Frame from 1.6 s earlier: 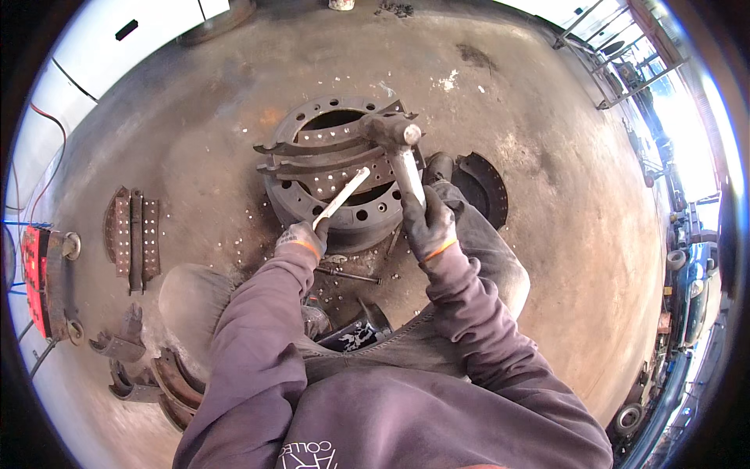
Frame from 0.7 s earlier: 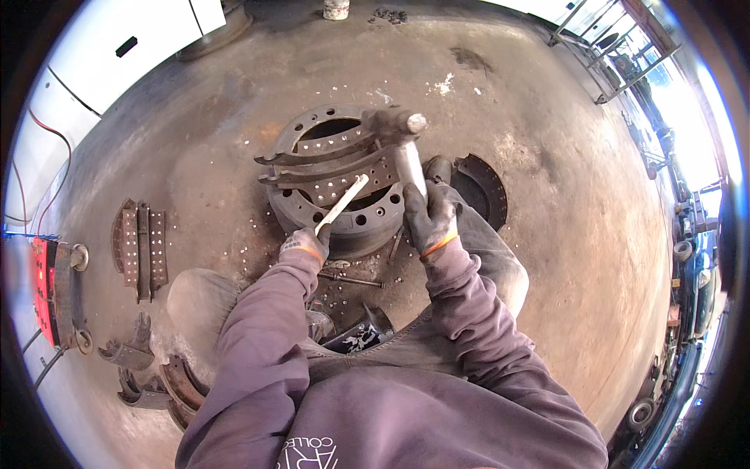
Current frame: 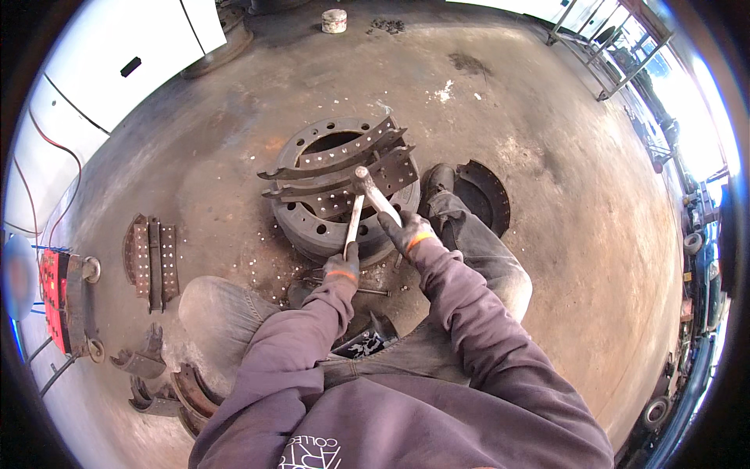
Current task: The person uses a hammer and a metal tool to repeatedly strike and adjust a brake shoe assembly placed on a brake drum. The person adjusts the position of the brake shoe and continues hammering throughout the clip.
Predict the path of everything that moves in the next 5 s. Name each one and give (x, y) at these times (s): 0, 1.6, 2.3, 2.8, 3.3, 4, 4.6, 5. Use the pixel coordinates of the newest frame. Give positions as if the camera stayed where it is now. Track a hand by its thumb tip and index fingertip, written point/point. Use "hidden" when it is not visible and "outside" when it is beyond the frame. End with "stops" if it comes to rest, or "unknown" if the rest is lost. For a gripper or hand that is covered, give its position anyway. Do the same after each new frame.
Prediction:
ball-peen hammer with metal handle: (373, 193) (416, 183) (393, 189) (398, 187) (389, 192) (401, 166) (409, 169) (404, 178)
flat metal bar punch tool: (354, 223) (339, 203) (346, 210) (340, 205) (341, 210) (352, 206) (345, 206) (343, 208)
left hand: (352, 255)/(343, 252) (325, 230)/(307, 249) (340, 236)/(324, 255) (334, 233)/(316, 255) (335, 235)/(319, 256) (341, 236)/(326, 254) (337, 235)/(319, 254) (332, 236)/(311, 247)
right hand: (385, 216)/(399, 219) (422, 219)/(418, 230) (403, 228)/(407, 229) (405, 228)/(411, 228) (398, 231)/(405, 232) (398, 204)/(406, 194) (416, 212)/(417, 214) (407, 219)/(411, 215)

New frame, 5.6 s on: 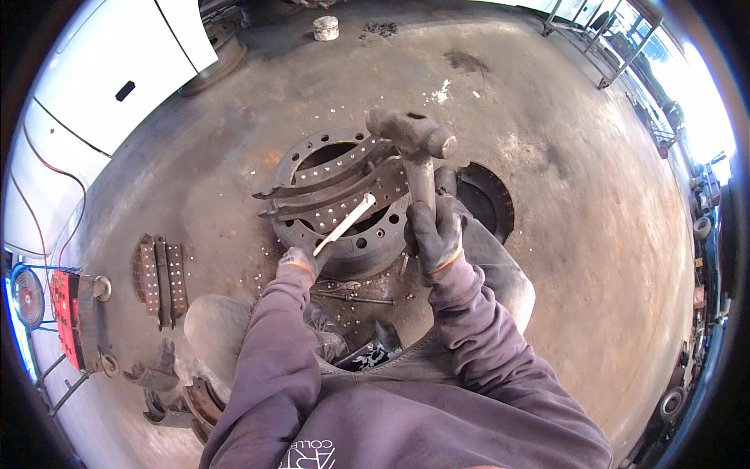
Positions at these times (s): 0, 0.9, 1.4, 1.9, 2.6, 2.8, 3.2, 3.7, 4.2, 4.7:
ball-peen hammer with metal handle: (416, 156) (448, 177) (407, 175) (425, 188) (434, 172) (433, 171) (435, 190) (436, 193) (426, 196) (405, 209)
flat metal bar punch tool: (346, 223) (400, 233) (353, 247) (359, 237) (367, 240) (363, 238) (357, 230) (348, 231) (353, 218) (358, 218)
left hand: (325, 250)/(312, 250) (390, 252)/(389, 234) (358, 268)/(358, 276) (359, 233)/(372, 246) (373, 246)/(386, 260) (373, 248)/(387, 263) (380, 243)/(393, 263) (359, 256)/(376, 278) (362, 249)/(373, 264) (371, 247)/(372, 260)
right hand: (413, 205)/(407, 212) (414, 230)/(422, 212) (390, 224)/(399, 216) (419, 234)/(422, 232) (436, 218)/(431, 205) (434, 218)/(432, 202) (429, 231)/(430, 215) (428, 238)/(427, 235) (420, 239)/(419, 230) (407, 244)/(407, 240)

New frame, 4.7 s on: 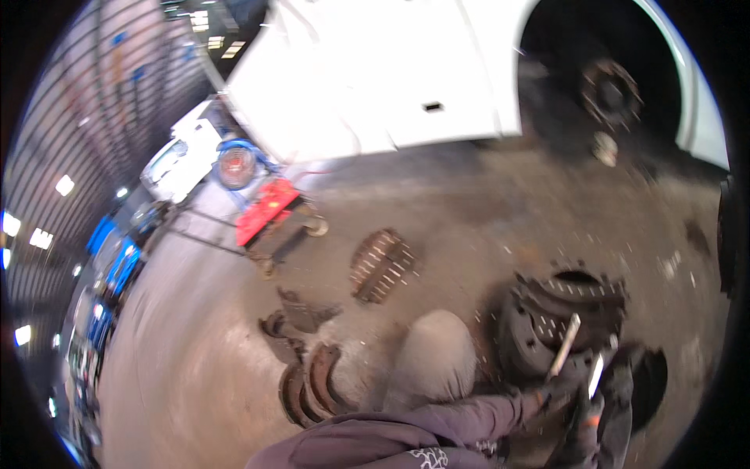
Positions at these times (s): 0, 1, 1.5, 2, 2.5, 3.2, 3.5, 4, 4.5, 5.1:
ball-peen hammer with metal handle: (600, 361) (573, 346) (586, 335) (587, 335) (589, 342) (613, 338) (613, 344) (631, 341) (618, 343) (611, 344)
flat metal bar punch tool: (565, 346) (573, 366) (572, 360) (571, 362) (566, 357) (560, 351) (561, 347) (561, 347) (543, 338) (541, 343)
left hand: (556, 375)/(547, 386) (570, 381)/(565, 384) (569, 381)/(559, 384) (564, 382)/(555, 392) (559, 377)/(544, 391) (552, 380)/(543, 391) (556, 375)/(562, 391) (550, 374)/(547, 388) (532, 361)/(520, 386) (525, 367)/(507, 384)
right hand: (581, 390)/(583, 386) (566, 381)/(580, 373) (577, 370)/(587, 372) (576, 370)/(587, 364) (573, 373)/(585, 367) (591, 374)/(602, 367) (593, 378)/(604, 372) (603, 372)/(604, 379) (594, 375)/(601, 376) (587, 378)/(594, 378)

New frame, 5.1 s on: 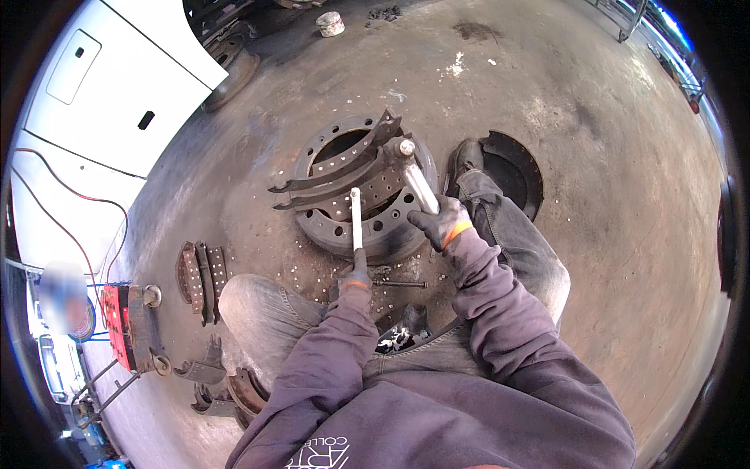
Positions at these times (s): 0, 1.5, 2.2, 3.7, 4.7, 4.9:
ball-peen hammer with metal handle: (410, 170) (377, 180) (392, 168) (355, 170) (364, 174) (368, 166)
right hand: (412, 217)/(425, 209) (375, 228)/(390, 214) (395, 223)/(406, 215) (367, 221)/(381, 203) (372, 225)/(387, 210) (372, 213)/(381, 195)

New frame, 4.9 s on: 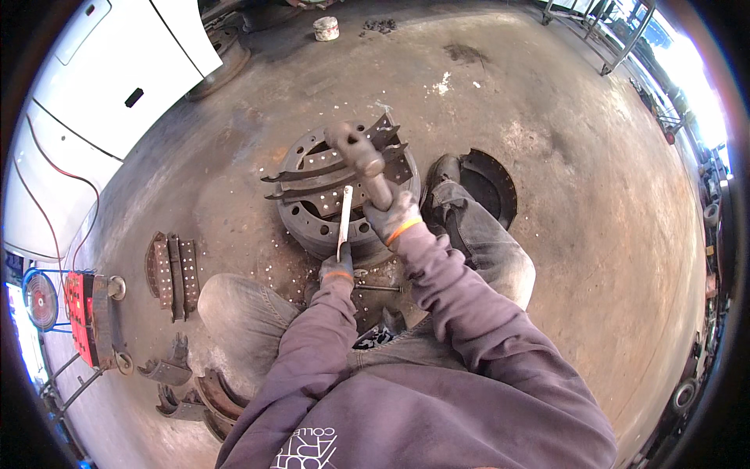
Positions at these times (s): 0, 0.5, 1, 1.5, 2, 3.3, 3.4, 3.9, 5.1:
ball-peen hammer with metal handle: (367, 168) (372, 166) (379, 162) (400, 174) (391, 184) (375, 173) (363, 181) (381, 153) (386, 147)
flat metal bar punch tool: (345, 217) (346, 219) (335, 214) (339, 203) (342, 211) (356, 207) (353, 208) (344, 210) (325, 197)
left hand: (345, 244)/(342, 264) (347, 244)/(344, 264) (338, 245)/(338, 260) (341, 235)/(346, 256) (345, 239)/(345, 256) (357, 236)/(358, 254) (357, 234)/(358, 253) (344, 238)/(342, 255) (304, 209)/(288, 204)
right hand: (367, 212)/(375, 197) (369, 206)/(379, 195) (383, 216)/(392, 202) (405, 224)/(411, 221) (398, 230)/(406, 226) (378, 207)/(388, 204) (384, 212)/(393, 208) (372, 207)/(382, 196) (375, 202)/(387, 198)

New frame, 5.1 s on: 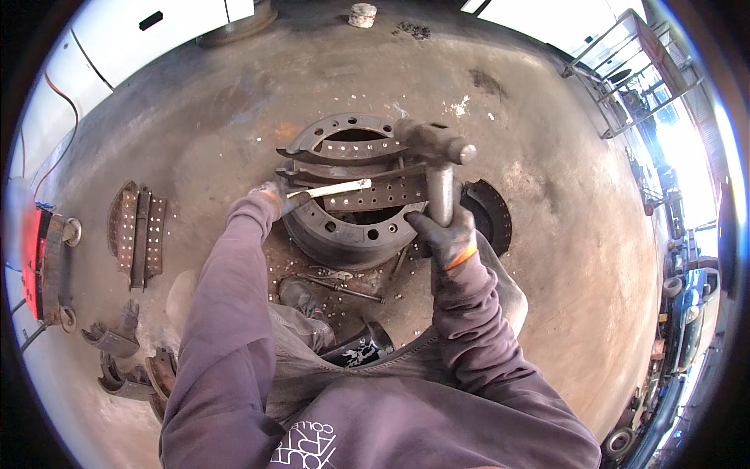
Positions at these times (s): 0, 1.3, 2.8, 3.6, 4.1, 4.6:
ball-peen hammer with metal handle: (438, 163) (398, 189) (442, 188) (426, 189) (429, 189) (421, 194)
flat metal bar punch tool: (333, 189) (343, 188) (336, 191) (354, 184) (333, 189) (334, 195)
left hand: (309, 197)/(288, 186) (319, 194)/(300, 187) (314, 199)/(290, 192) (329, 202)/(314, 199) (304, 205)/(284, 216) (307, 212)/(291, 219)
right hand: (413, 217)/(422, 214) (395, 229)/(413, 223) (421, 241)/(425, 242) (411, 232)/(419, 221) (409, 237)/(414, 240) (404, 240)/(409, 242)

